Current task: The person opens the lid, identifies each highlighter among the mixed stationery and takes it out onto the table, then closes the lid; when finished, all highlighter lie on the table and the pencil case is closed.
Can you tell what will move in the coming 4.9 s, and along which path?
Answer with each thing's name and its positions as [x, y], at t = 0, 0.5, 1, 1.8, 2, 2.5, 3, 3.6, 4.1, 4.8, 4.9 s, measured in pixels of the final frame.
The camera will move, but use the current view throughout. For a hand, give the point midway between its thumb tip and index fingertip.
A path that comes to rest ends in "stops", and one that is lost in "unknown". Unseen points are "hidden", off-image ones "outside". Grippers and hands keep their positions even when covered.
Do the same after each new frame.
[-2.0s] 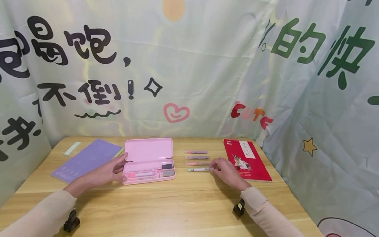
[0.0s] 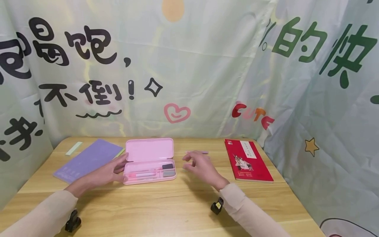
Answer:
peach-pink highlighter: [145, 178] [145, 178] [145, 178] [145, 177] [145, 177] [144, 176] [147, 174] [183, 164] [201, 173] [202, 177] [202, 177]
right hand: [185, 165] [159, 176] [156, 180] [156, 181] [155, 181] [156, 180] [157, 176] [192, 166] [212, 174] [213, 178] [213, 178]

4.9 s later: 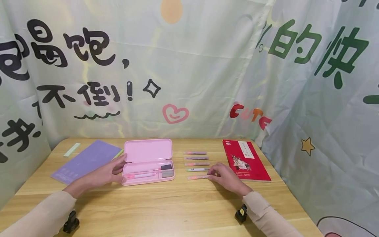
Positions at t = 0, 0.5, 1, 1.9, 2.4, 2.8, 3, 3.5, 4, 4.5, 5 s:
white highlighter with pink cap: [141, 175] [141, 175] [141, 175] [141, 175] [141, 177] [141, 177] [141, 177] [147, 177] [155, 174] [191, 170] [201, 181]
right hand: [211, 178] [210, 177] [203, 170] [159, 173] [154, 176] [153, 177] [153, 177] [161, 175] [168, 172] [200, 172] [214, 182]

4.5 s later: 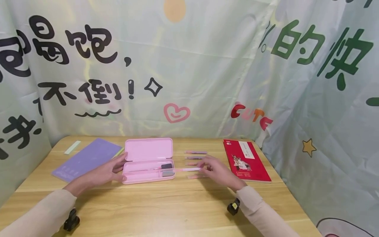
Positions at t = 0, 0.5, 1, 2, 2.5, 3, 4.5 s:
white highlighter with pink cap: [192, 169] [202, 181] [203, 184] stops
right hand: [200, 172] [215, 182] [216, 185] [201, 167] [177, 157] [172, 151] [166, 167]

